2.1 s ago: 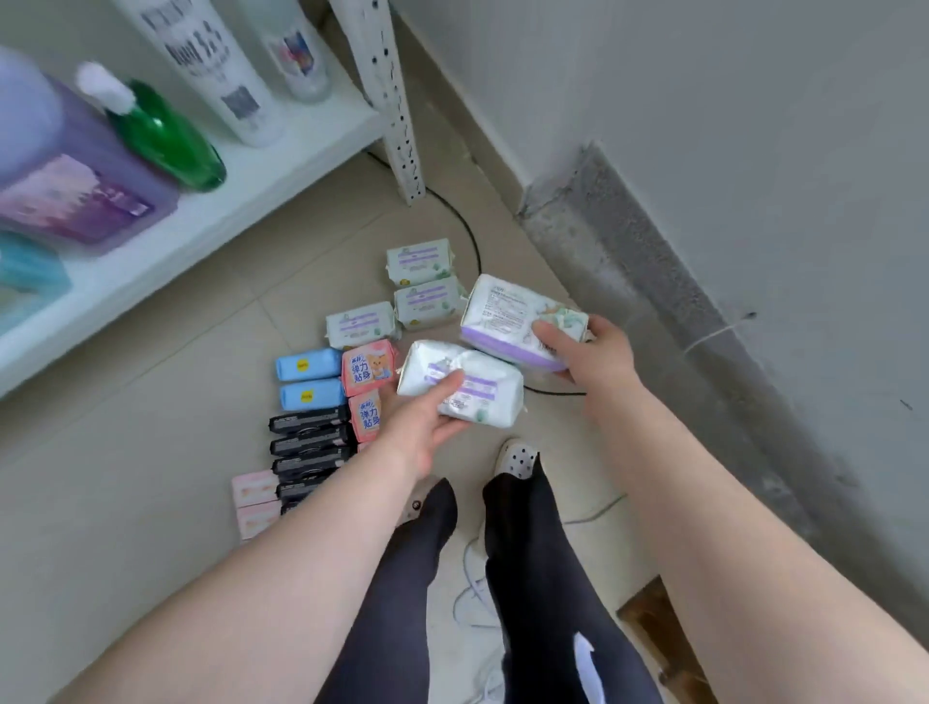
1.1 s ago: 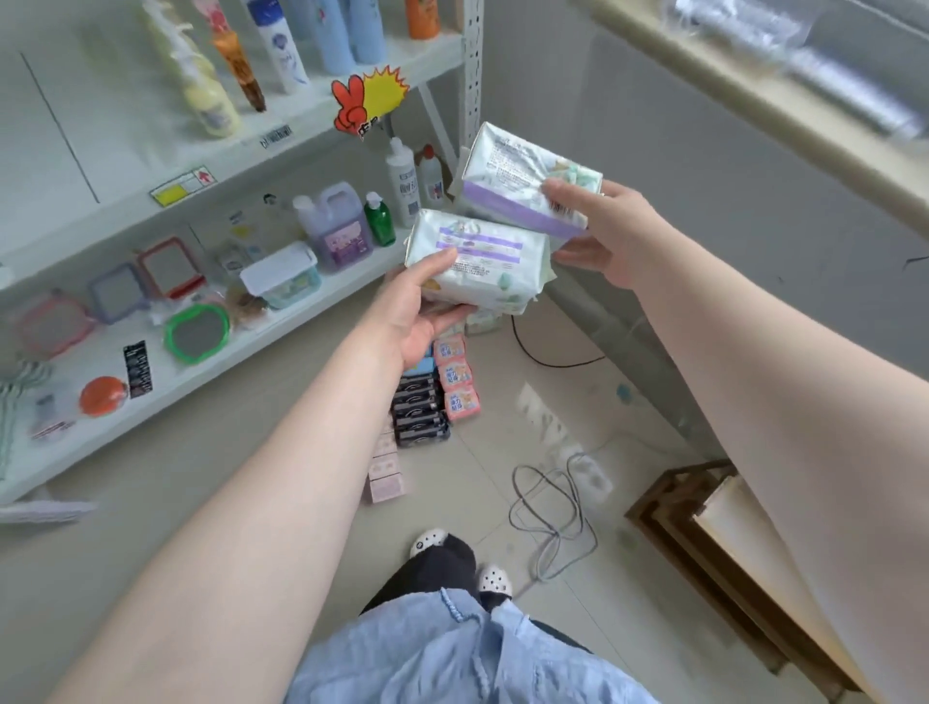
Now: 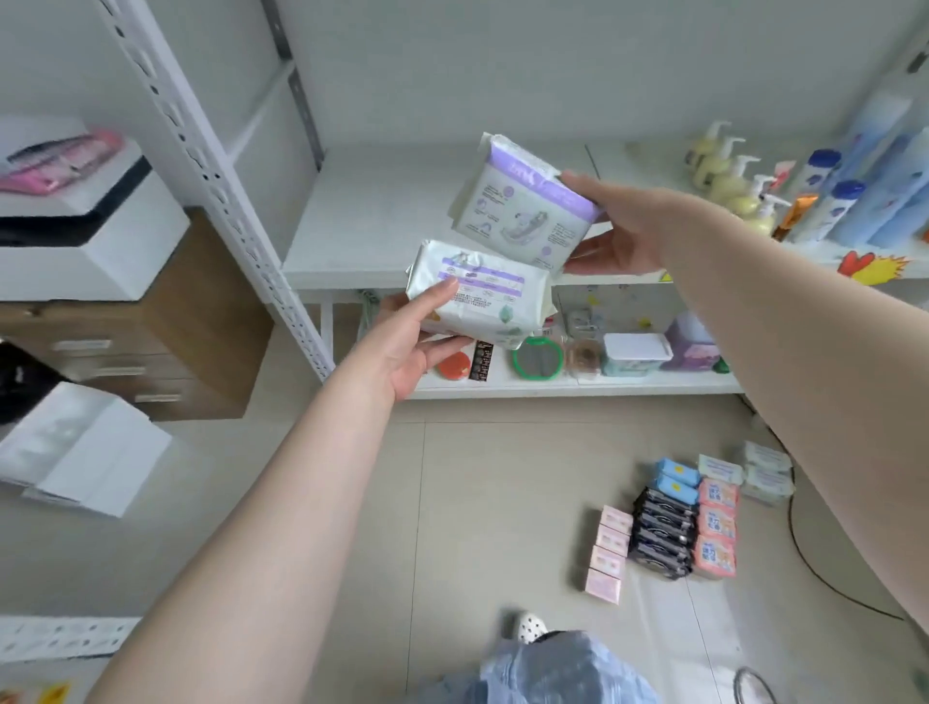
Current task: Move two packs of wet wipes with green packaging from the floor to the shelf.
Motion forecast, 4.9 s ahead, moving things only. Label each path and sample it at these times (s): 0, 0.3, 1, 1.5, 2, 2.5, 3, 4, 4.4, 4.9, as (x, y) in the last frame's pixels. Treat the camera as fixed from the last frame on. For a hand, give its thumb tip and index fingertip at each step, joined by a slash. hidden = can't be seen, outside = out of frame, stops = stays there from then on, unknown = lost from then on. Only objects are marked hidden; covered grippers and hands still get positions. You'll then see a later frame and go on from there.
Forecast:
pale green wet wipes pack: (480, 293) (433, 237) (357, 181) (364, 210) (364, 212) (364, 212) (364, 212) (367, 207) (363, 183) (368, 179)
pale green wet wipes pack: (524, 206) (472, 178) (410, 157) (417, 175) (355, 124) (362, 136) (371, 179) (350, 157) (345, 135) (345, 131)
left hand: (460, 288)/(443, 294) (419, 229)/(417, 242) (348, 169)/(348, 195) (354, 189)/(348, 228) (339, 104)/(340, 126) (347, 140)/(332, 125) (350, 180)/(346, 175) (333, 169)/(333, 176) (345, 148)/(342, 159) (343, 140)/(339, 151)
right hand: (553, 180)/(560, 225) (487, 155)/(496, 183) (416, 145)/(425, 162) (423, 167)/(436, 183) (365, 133)/(381, 110) (377, 156)/(391, 130) (382, 178)/(402, 183) (362, 163)/(372, 177) (350, 155)/(366, 163) (349, 142)/(363, 152)

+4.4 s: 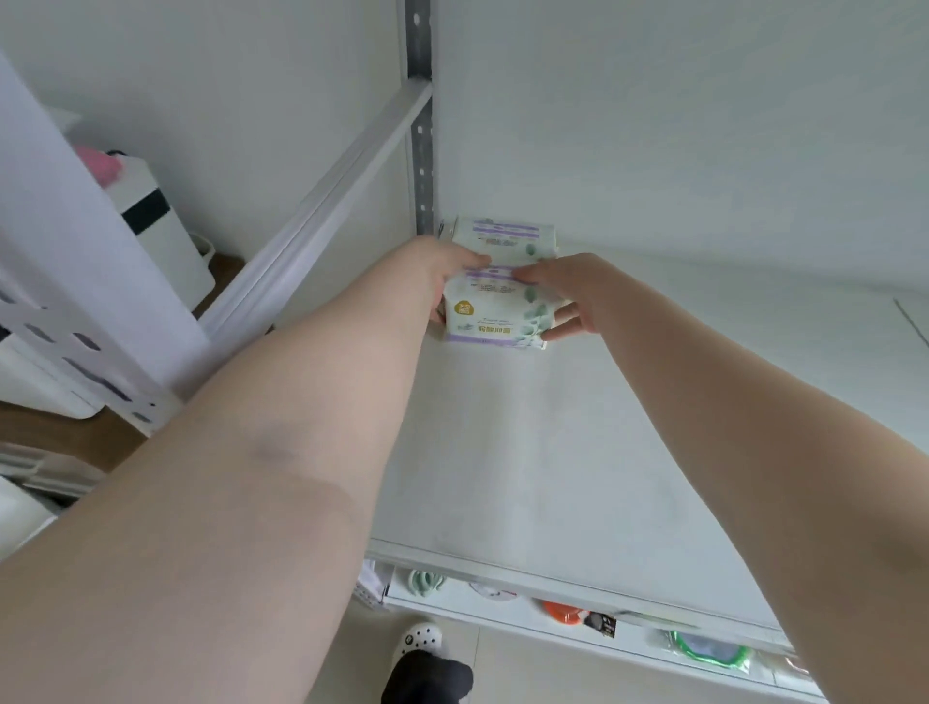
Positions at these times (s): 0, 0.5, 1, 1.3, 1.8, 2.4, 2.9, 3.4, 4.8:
pale green wet wipes pack: (496, 306) (496, 286) (498, 286) (500, 286) (497, 287) (497, 287) hidden hidden hidden
left hand: (496, 262)/(485, 282) (490, 242)/(474, 255) (486, 226)/(457, 252) (475, 239)/(433, 238) outside/(882, 598) outside unknown
right hand: (504, 280)/(524, 289) (504, 250)/(518, 264) (518, 245)/(531, 267) (572, 255)/(605, 264) outside/(900, 673) unknown

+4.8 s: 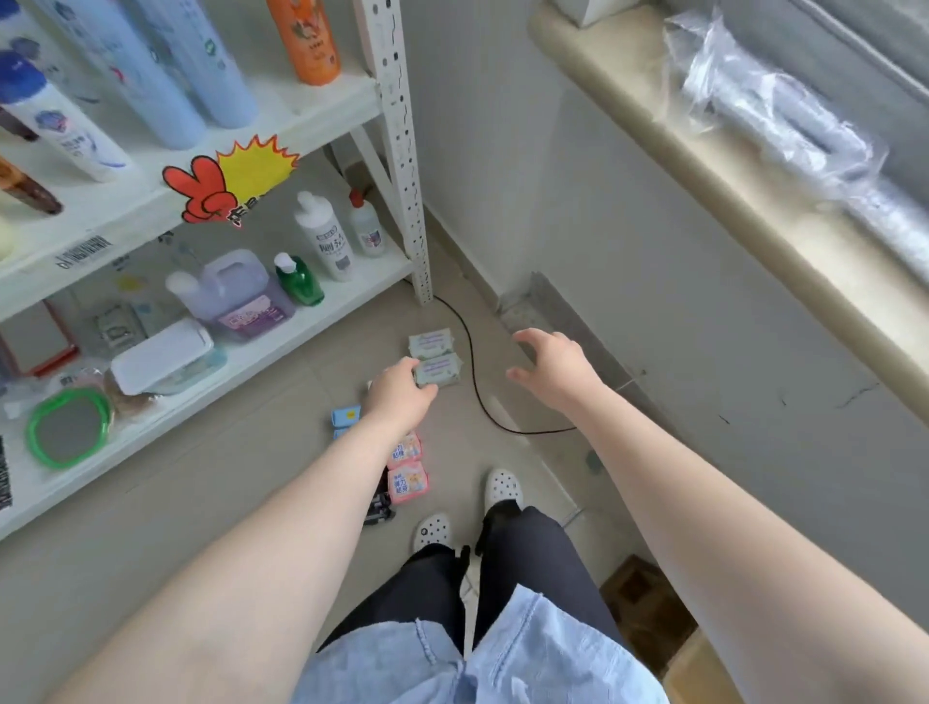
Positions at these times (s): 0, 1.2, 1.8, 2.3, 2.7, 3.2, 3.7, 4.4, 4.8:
pale green wet wipes pack: (438, 370) (437, 369) (457, 341) (425, 358) (371, 456) (182, 629) outside outside outside
pale green wet wipes pack: (431, 343) (429, 344) (477, 304) (464, 313) (415, 434) (163, 648) outside outside outside
left hand: (430, 384)/(416, 360) (436, 358)/(426, 382) (464, 336)/(459, 341) (437, 358)/(433, 356) (373, 463)/(374, 466) (167, 657)/(177, 653) outside outside outside
right hand: (511, 367)/(520, 331) (432, 339)/(441, 327) (485, 309)/(495, 303) (475, 323)/(491, 317) (431, 433)/(451, 421) (201, 613)/(252, 573) outside outside outside

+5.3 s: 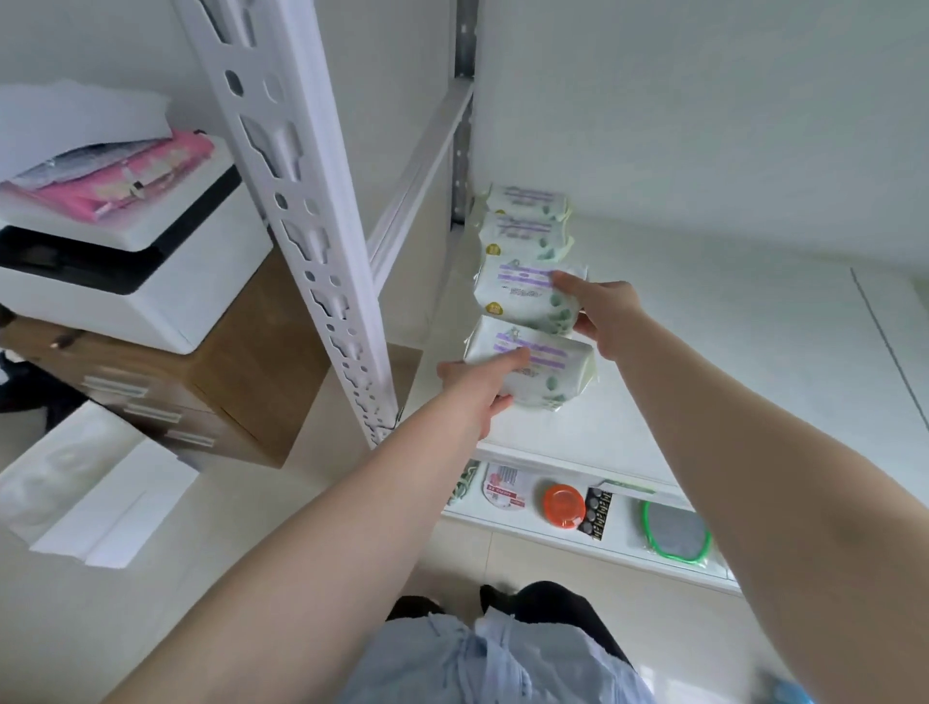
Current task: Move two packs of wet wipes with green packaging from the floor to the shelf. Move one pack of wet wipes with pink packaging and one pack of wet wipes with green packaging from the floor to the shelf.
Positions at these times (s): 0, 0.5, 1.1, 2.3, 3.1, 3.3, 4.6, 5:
pale green wet wipes pack: (528, 361) (517, 336) (505, 331) stops
pale green wet wipes pack: (528, 292) (519, 276) (521, 271) stops
left hand: (531, 348)/(483, 366) (513, 299)/(438, 294) (484, 269)/(485, 272) (487, 290)/(489, 266) (485, 286)/(485, 274) (485, 281)/(456, 263) outside outside
right hand: (542, 277)/(557, 297) (558, 262)/(557, 290) (548, 278)/(544, 284) (538, 302)/(568, 290) (537, 297)/(554, 290) (543, 297)/(569, 291) outside outside

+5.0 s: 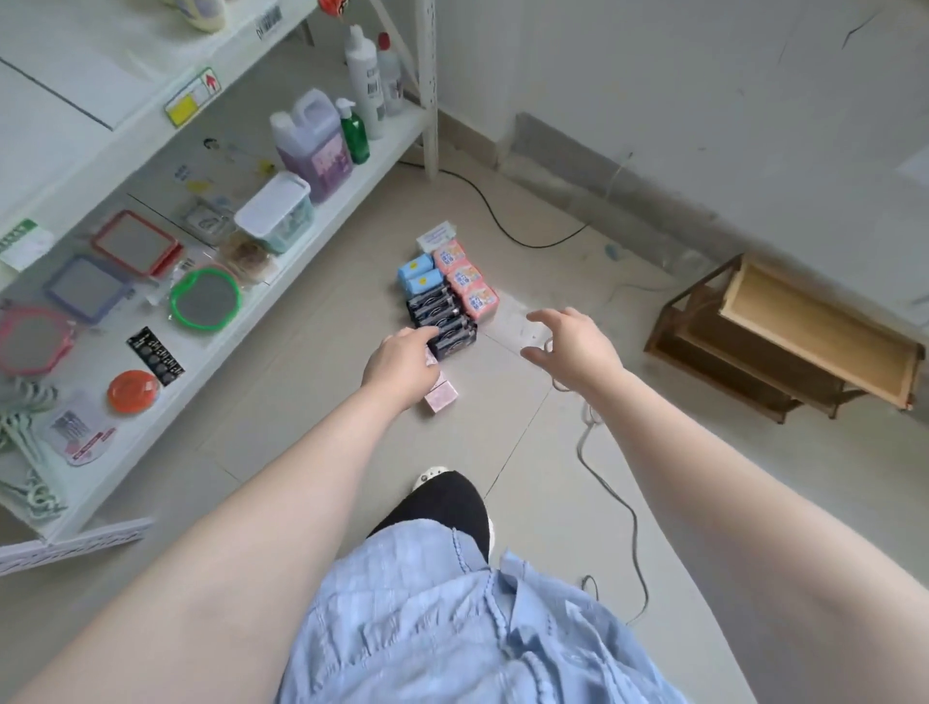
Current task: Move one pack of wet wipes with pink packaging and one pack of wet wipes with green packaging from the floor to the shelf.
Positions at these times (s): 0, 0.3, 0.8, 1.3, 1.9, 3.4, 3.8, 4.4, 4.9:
pale green wet wipes pack: (437, 237) (437, 237) (437, 237) (437, 237) (437, 237) (436, 70) outside (167, 61) outside
pink wet wipes pack: (480, 300) (480, 300) (480, 300) (480, 300) (480, 300) (457, 198) (410, 148) (120, 272) outside
left hand: (427, 362)/(435, 326) (479, 288)/(480, 262) (530, 194)/(524, 180) (496, 182)/(477, 178) (481, 249)/(492, 272) (463, 191)/(452, 210) (424, 140)/(410, 177) (131, 262)/(136, 305) outside
right hand: (525, 346)/(531, 312) (566, 275)/(570, 247) (597, 174)/(593, 154) (537, 138)/(526, 125) (460, 191)/(464, 181) (439, 79)/(450, 66) outside (170, 62)/(195, 39) outside

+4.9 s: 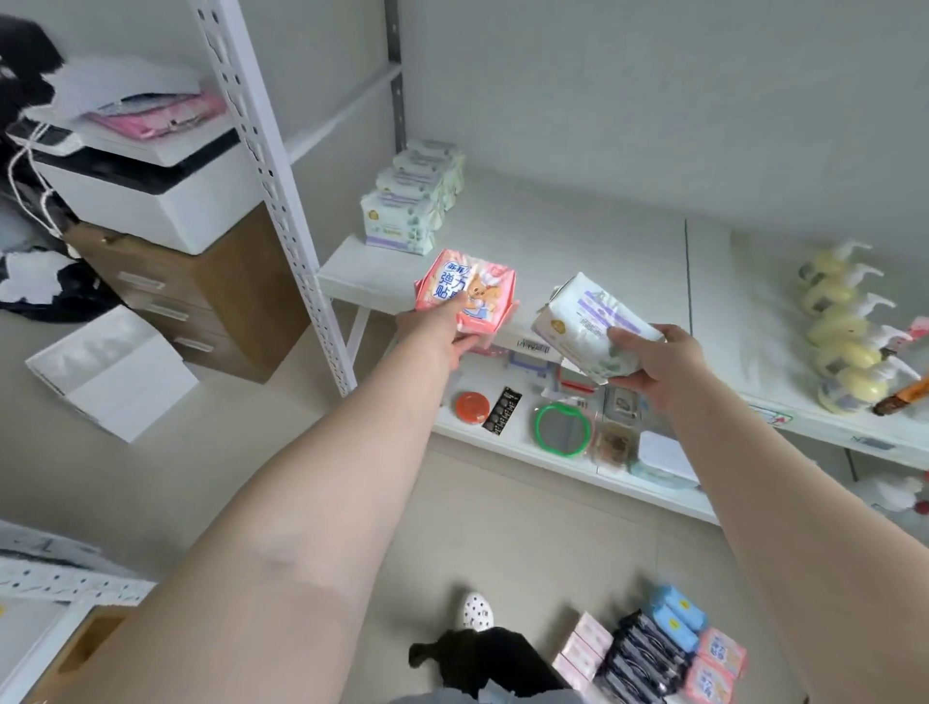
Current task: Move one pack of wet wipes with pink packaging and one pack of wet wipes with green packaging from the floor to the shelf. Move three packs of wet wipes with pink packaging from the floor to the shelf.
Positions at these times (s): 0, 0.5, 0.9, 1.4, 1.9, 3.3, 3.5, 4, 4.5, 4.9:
pale green wet wipes pack: (597, 328) (578, 236) (560, 238) (481, 249) (376, 229) (374, 224) (373, 223) (366, 215) hidden hidden
pink wet wipes pack: (467, 292) (485, 222) (485, 207) (484, 200) (484, 200) (484, 200) (484, 200) (484, 200) hidden hidden
left hand: (473, 299)/(455, 308) (487, 220)/(471, 235) (488, 199)/(488, 210) (454, 176)/(437, 214) (367, 216)/(349, 228) (381, 221)/(374, 220) (380, 215)/(367, 212) (461, 266)/(470, 242) (598, 619)/(616, 585) outside/(716, 672)
right hand: (604, 329)/(629, 331) (585, 239)/(607, 244) (567, 245)/(588, 247) (486, 254)/(506, 256) (379, 221)/(417, 231) (384, 219)/(401, 237) (394, 216)/(408, 233) (472, 276)/(503, 290) outside outside

